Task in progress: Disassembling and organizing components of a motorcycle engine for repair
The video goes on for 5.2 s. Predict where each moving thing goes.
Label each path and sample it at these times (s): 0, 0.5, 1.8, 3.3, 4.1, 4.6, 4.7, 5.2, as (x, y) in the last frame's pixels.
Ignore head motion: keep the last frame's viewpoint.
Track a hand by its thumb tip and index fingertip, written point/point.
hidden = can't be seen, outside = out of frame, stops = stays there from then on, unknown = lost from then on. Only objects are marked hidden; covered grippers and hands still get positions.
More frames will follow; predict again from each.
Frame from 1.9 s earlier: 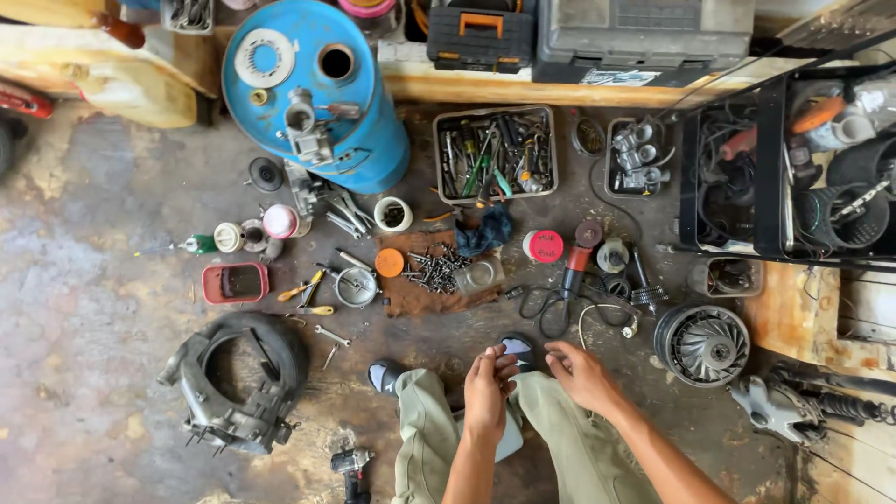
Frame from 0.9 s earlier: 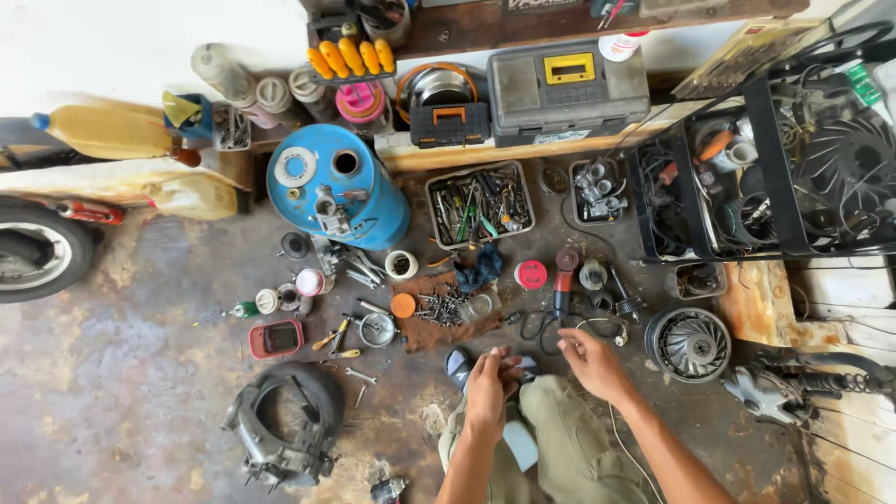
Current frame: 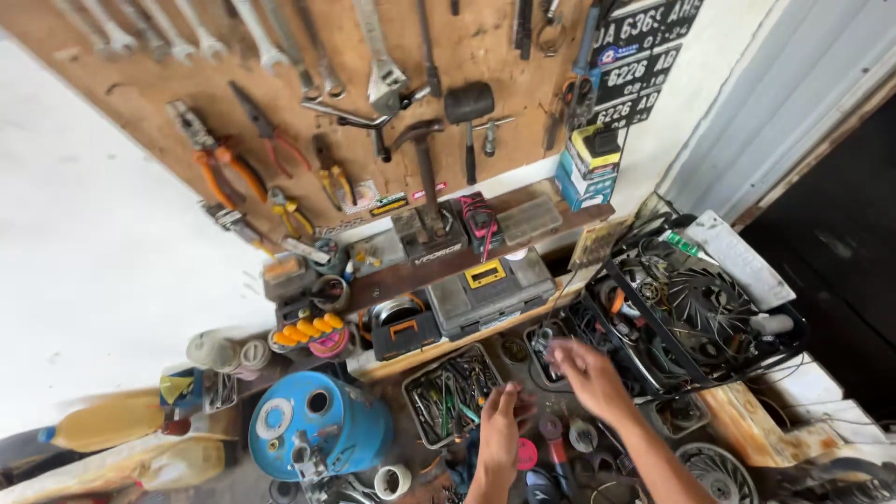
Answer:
black-handled scissors: (581, 81) (577, 102) (588, 110) outside outside outside outside outside
left hand: (509, 387)/(525, 387) (532, 250)/(541, 247) (539, 222)/(549, 220) outside outside outside outside outside
right hand: (556, 356)/(548, 345) (572, 131)/(582, 106) (590, 142)/(591, 123) outside outside outside outside outside

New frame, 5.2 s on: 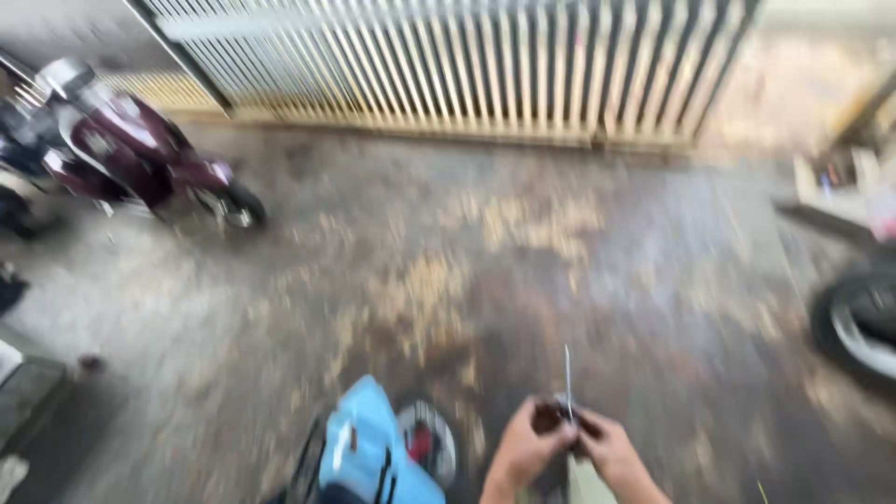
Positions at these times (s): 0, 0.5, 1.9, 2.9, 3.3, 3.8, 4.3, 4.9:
black-handled scissors: (570, 406) (519, 296) (162, 282) outside outside outside outside outside
left hand: (568, 433)/(560, 407) (521, 300)/(512, 294) (173, 312)/(176, 312) outside outside outside outside outside
right hand: (574, 430)/(566, 414) (529, 309)/(521, 305) (166, 283)/(163, 286) outside outside outside outside outside

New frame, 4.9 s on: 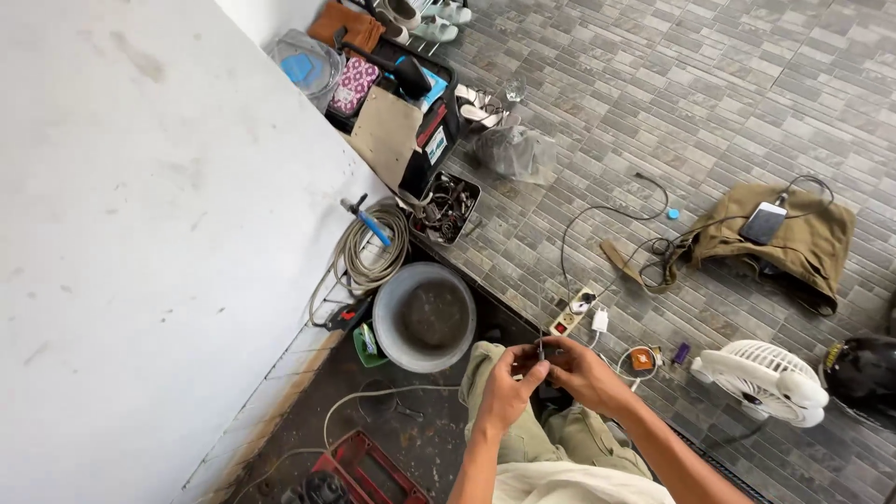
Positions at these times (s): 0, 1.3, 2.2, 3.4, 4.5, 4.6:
black-handled scissors: (542, 350) (445, 177) (435, 170) (398, 157) (449, 172) (453, 178)
paint-stained beige cardboard sheet: (385, 134) (385, 134) (369, 147) (366, 177) (360, 165) (361, 170)
left hand: (543, 369)/(536, 354) (402, 148)/(391, 142) (390, 144)/(361, 137) (368, 176)/(375, 183) (357, 167)/(372, 178) (357, 174)/(373, 184)
right hand: (545, 371)/(537, 345) (444, 177)/(442, 182) (433, 170)/(432, 174) (399, 162)/(400, 165) (440, 174)/(445, 178) (439, 176)/(448, 183)

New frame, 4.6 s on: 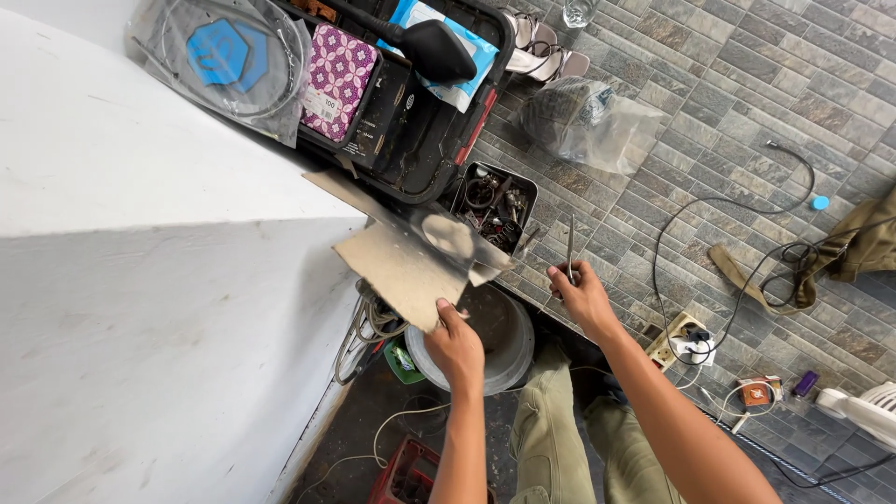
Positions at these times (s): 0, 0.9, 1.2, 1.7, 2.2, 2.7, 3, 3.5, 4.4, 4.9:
black-handled scissors: (570, 266) (754, 335) (785, 344) (774, 344) (773, 358) (767, 393) (779, 414) outside outside outside
paint-stained beige cardboard sheet: (420, 255) (625, 260) (649, 280) (654, 274) (668, 278) (647, 308) (618, 353) (667, 465) outside outside
left hand: (443, 302)/(467, 310) (598, 313)/(604, 330) (605, 282)/(604, 293) (605, 271)/(608, 274) (628, 270)/(630, 267) (588, 277)/(595, 279) (569, 341)/(553, 322) (704, 503)/(698, 489) outside outside
right hand: (552, 268)/(558, 269) (716, 342)/(738, 331) (740, 352)/(771, 340) (734, 358)/(765, 336) (730, 372)/(759, 349) (720, 409)/(753, 386) (706, 421)/(758, 395) outside/(786, 502) outside outside

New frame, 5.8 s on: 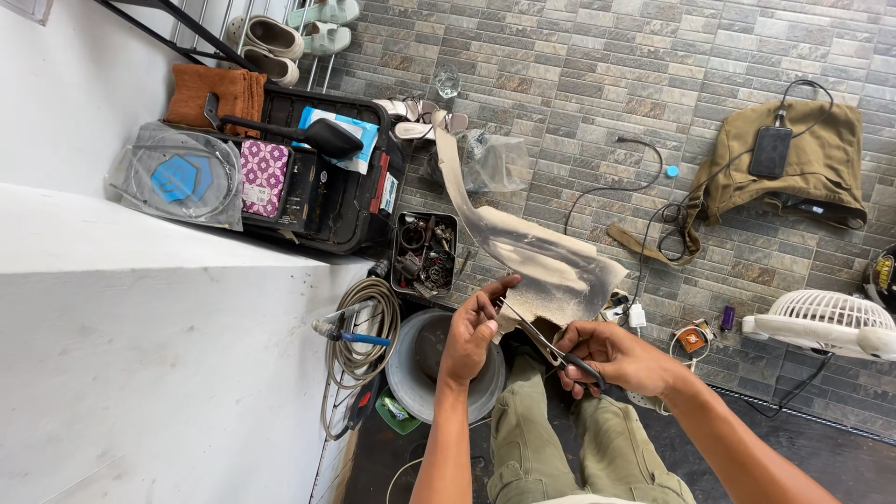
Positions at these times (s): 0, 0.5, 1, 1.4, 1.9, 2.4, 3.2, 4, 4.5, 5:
black-handled scissors: (557, 356) (546, 346) (550, 343) (628, 274) (566, 260) (438, 136) (412, 200) (653, 390) outside outside
paint-stained beige cardboard sheet: (539, 269) (525, 264) (529, 275) (502, 256) (471, 255) (364, 151) (262, 158) (262, 158) hidden hidden
small beige cardboard piece: hidden hidden hidden (483, 289) (469, 324) (354, 268) (380, 288) (609, 357) outside outside
left hand: (500, 324)/(489, 326) (489, 319)/(483, 316) (498, 321)/(496, 319) (470, 295)/(470, 293) (460, 324)/(457, 328) (349, 269)/(346, 275) (372, 293)/(377, 288) (596, 360)/(595, 349) outside outside
right hand: (567, 369)/(560, 360) (556, 367)/(554, 357) (560, 364)/(561, 355) (638, 291)/(618, 241) (557, 254)/(551, 259) (409, 128)/(407, 93) (395, 223)/(417, 196) (649, 411)/(642, 385) outside outside

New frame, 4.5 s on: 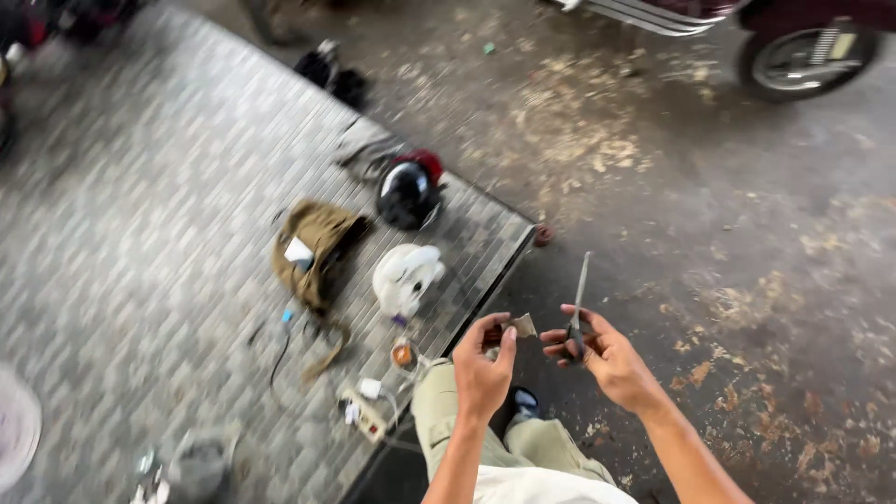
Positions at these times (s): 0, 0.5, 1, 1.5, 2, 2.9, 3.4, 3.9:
black-handled scissors: (575, 322) (795, 472) outside outside outside outside outside outside
small beige cardboard piece: (524, 326) (773, 446) outside outside outside outside outside outside
left hand: (512, 334)/(508, 319) (760, 447)/(775, 433) outside outside outside outside outside outside
right hand: (571, 345)/(562, 309) (756, 461)/(764, 453) outside/(895, 461) outside outside outside outside outside

